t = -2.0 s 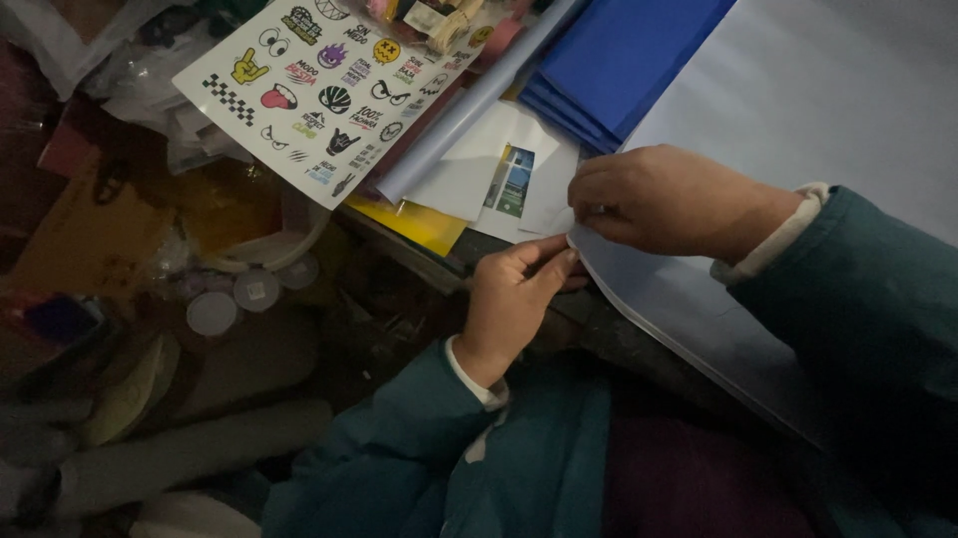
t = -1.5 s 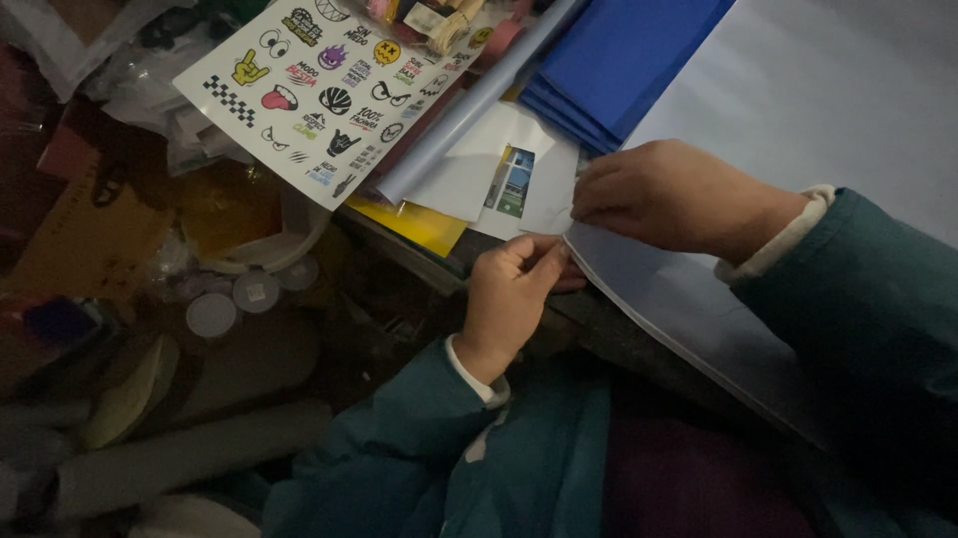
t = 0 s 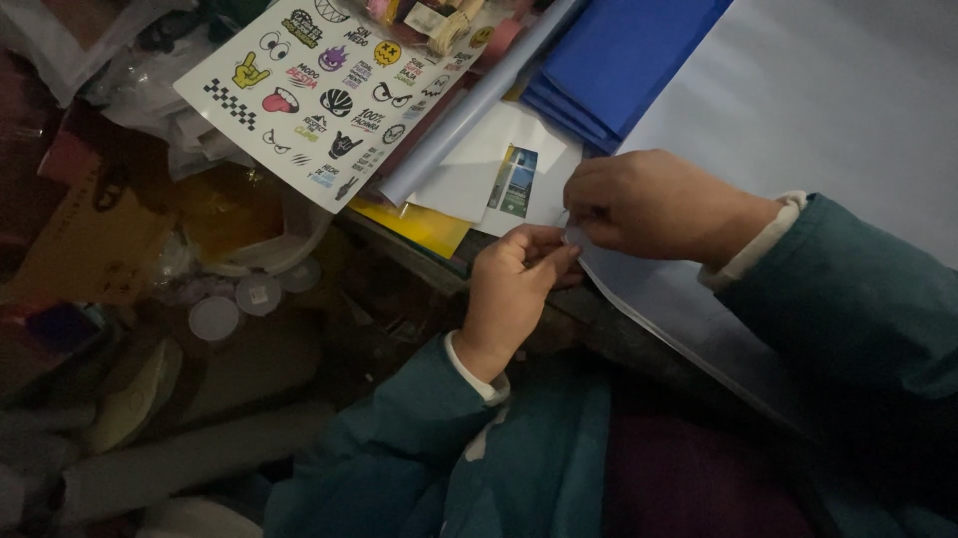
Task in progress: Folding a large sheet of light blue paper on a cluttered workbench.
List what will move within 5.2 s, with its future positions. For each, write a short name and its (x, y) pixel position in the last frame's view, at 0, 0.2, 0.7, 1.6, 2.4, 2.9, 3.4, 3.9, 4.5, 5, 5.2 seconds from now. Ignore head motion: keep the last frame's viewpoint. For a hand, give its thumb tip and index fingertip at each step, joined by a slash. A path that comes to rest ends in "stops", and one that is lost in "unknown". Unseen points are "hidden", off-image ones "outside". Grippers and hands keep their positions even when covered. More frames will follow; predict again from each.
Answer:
large light blue paper sheet: (823, 138) (823, 137) (824, 138) (816, 140) (820, 139) (822, 138) (827, 135) (832, 154) (828, 176) outside outside
left hand: (574, 249)/(570, 239) (573, 248)/(567, 239) (569, 246)/(567, 237) (559, 236)/(554, 219) (565, 235)/(559, 222) (568, 238)/(562, 227) (570, 238)/(564, 227) (569, 233)/(565, 229) (561, 225)/(556, 220) (723, 187)/(718, 185) (721, 190)/(717, 190)
right hand: (584, 226)/(577, 215) (585, 225)/(570, 208) (582, 226)/(577, 217) (580, 226)/(583, 219) (583, 225)/(577, 219) (590, 227)/(583, 225) (591, 227)/(581, 224) (656, 213)/(635, 191) outside outside outside

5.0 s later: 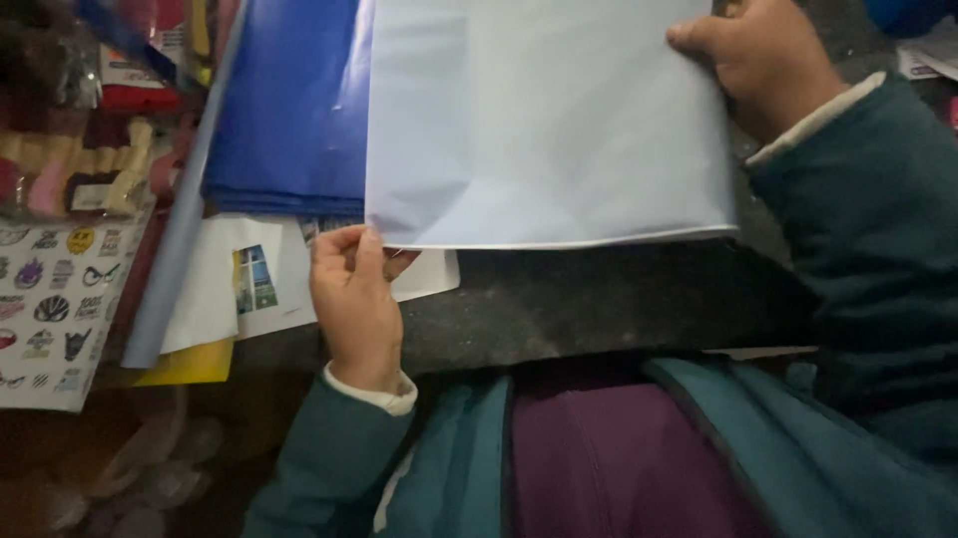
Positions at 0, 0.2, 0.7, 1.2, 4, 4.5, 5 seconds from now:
large light blue paper sheet: (546, 97) (544, 100) (550, 102) (562, 105) (587, 181) (537, 125) (544, 123)
left hand: (364, 235)/(367, 233) (382, 229)/(385, 228) (384, 231)/(386, 231) (389, 227)/(396, 228) (364, 64)/(376, 67) (322, 175)/(304, 166) (682, 231)/(698, 196)
right hand: (678, 38)/(686, 10) (728, 59)/(746, 26) (686, 257)/(690, 216) (702, 245)/(679, 210) unknown

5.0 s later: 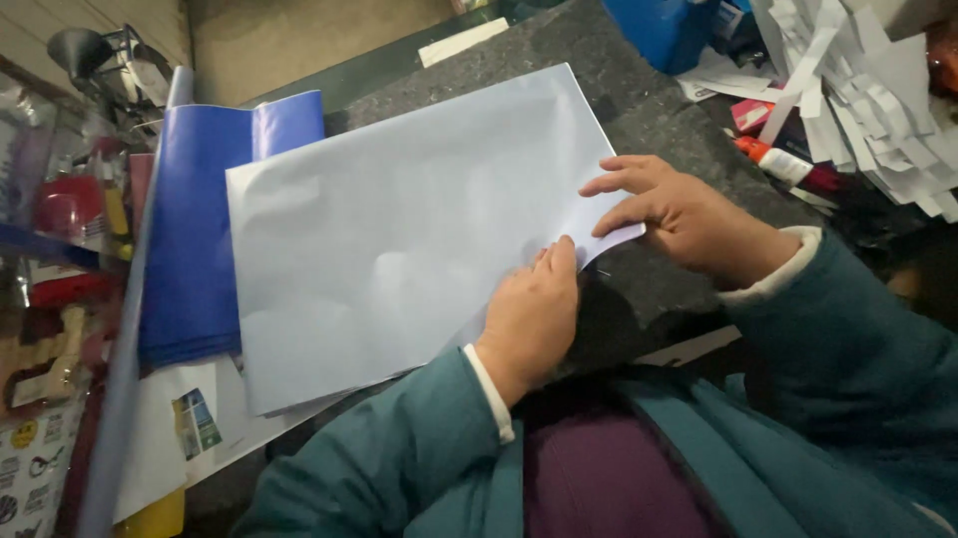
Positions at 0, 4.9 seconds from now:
large light blue paper sheet: (422, 232) (444, 231)
left hand: (564, 281)/(564, 250) (321, 376)/(301, 380)

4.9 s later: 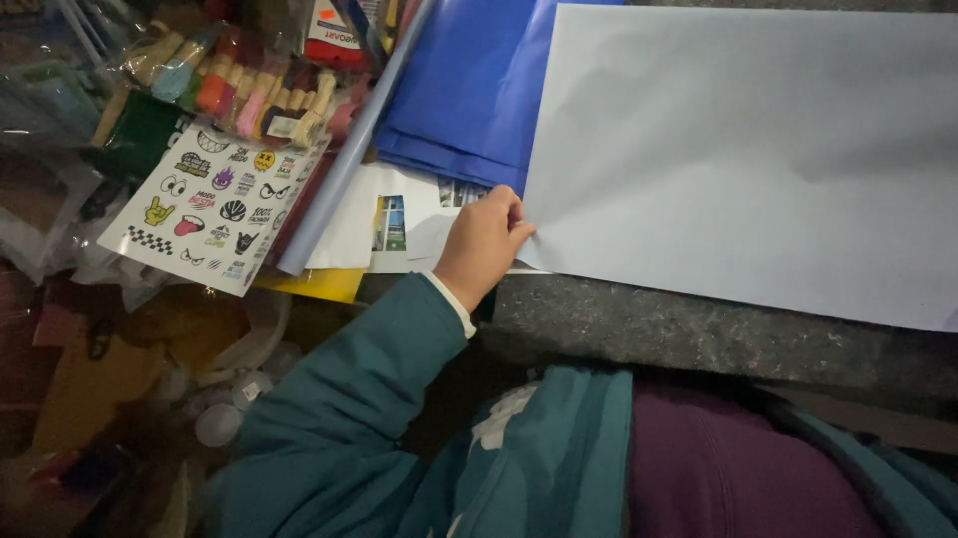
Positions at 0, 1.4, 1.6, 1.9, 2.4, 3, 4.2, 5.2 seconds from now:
large light blue paper sheet: (763, 157) (812, 155) (800, 152) (790, 156) (757, 146) (747, 148) (765, 156) (775, 167)
left hand: (535, 225)/(517, 217) (611, 221)/(597, 152) (620, 230)/(600, 144) (609, 231)/(600, 151) (634, 270)/(631, 207) (647, 250)/(668, 180) (606, 118)/(575, 51) (587, 81)/(549, 30)

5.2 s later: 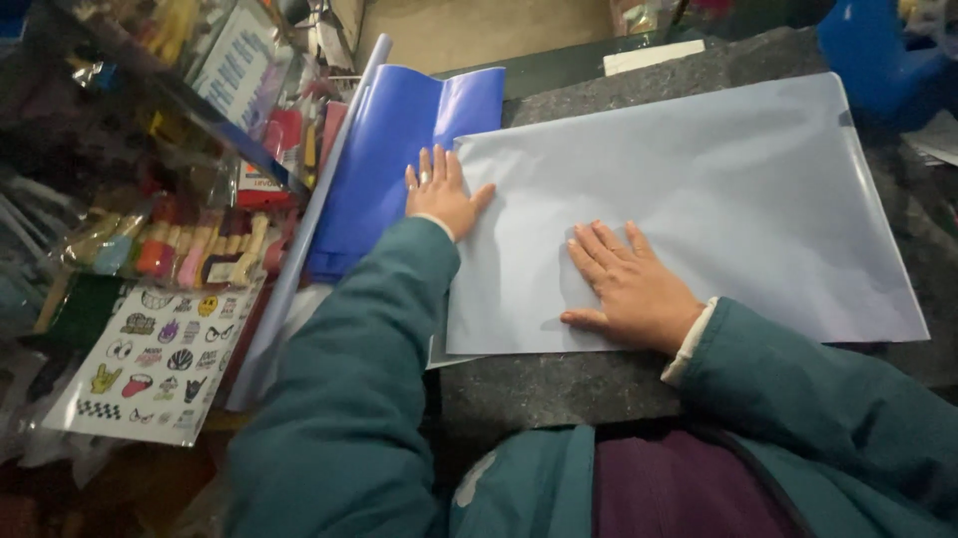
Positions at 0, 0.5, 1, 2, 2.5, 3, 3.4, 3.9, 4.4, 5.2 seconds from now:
large light blue paper sheet: (666, 221) (673, 218) (663, 213) (670, 213) (664, 216) (652, 232) (637, 232) (631, 232) (635, 232) (648, 230)
left hand: (492, 185)/(448, 151) (446, 148)/(444, 153) (456, 117)/(456, 132) (580, 142)/(556, 122) (548, 167)/(511, 134) (562, 176)/(544, 136) (574, 191)/(553, 147) (577, 195)/(558, 150) (573, 192)/(556, 149) (530, 157)/(469, 137)
right hand: (564, 316)/(575, 239) (569, 314)/(579, 236) (570, 314)/(580, 237) (567, 320)/(581, 240) (567, 321)/(578, 244) (569, 248)/(589, 185) (634, 188)/(677, 129) (633, 176)/(668, 122) (650, 164)/(680, 109) (699, 142)/(768, 83)

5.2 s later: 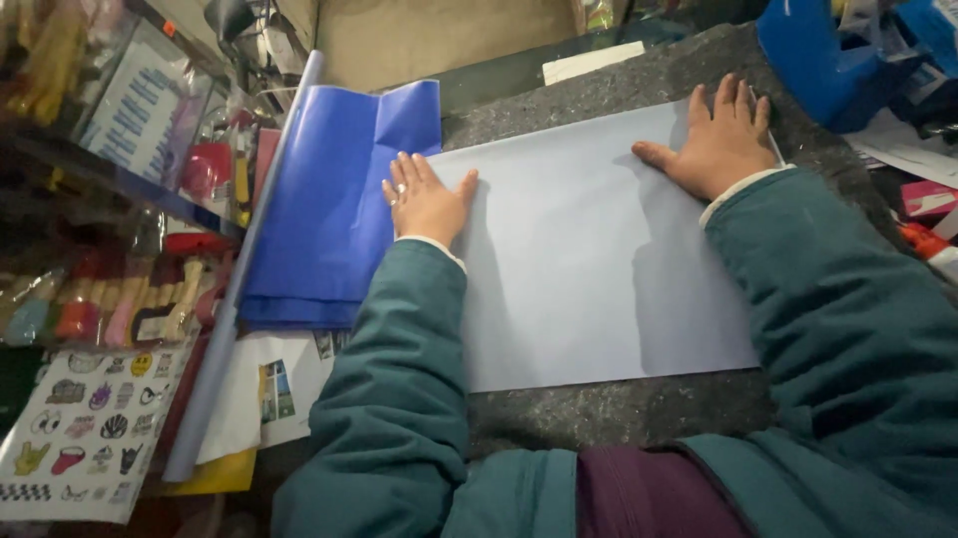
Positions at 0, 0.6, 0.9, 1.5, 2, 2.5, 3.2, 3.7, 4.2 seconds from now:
large light blue paper sheet: (599, 239) (596, 239) (602, 239) (582, 242) (588, 243) (581, 246) (593, 247) (585, 246) (582, 235)
left hand: (475, 172)/(412, 154) (583, 165)/(545, 128) (482, 167)/(436, 141) (424, 182)/(373, 162) (432, 185)/(378, 164) (434, 185)/(377, 163) (410, 184)/(381, 152) (440, 186)/(394, 155) (566, 189)/(538, 139)
right hand: (642, 148)/(704, 85) (645, 149)/(709, 84) (647, 150)/(710, 86) (651, 139)/(728, 78) (479, 225)/(489, 159) (636, 158)/(681, 99) (693, 134)/(742, 84) (623, 295)/(649, 230) (627, 329)/(649, 257)

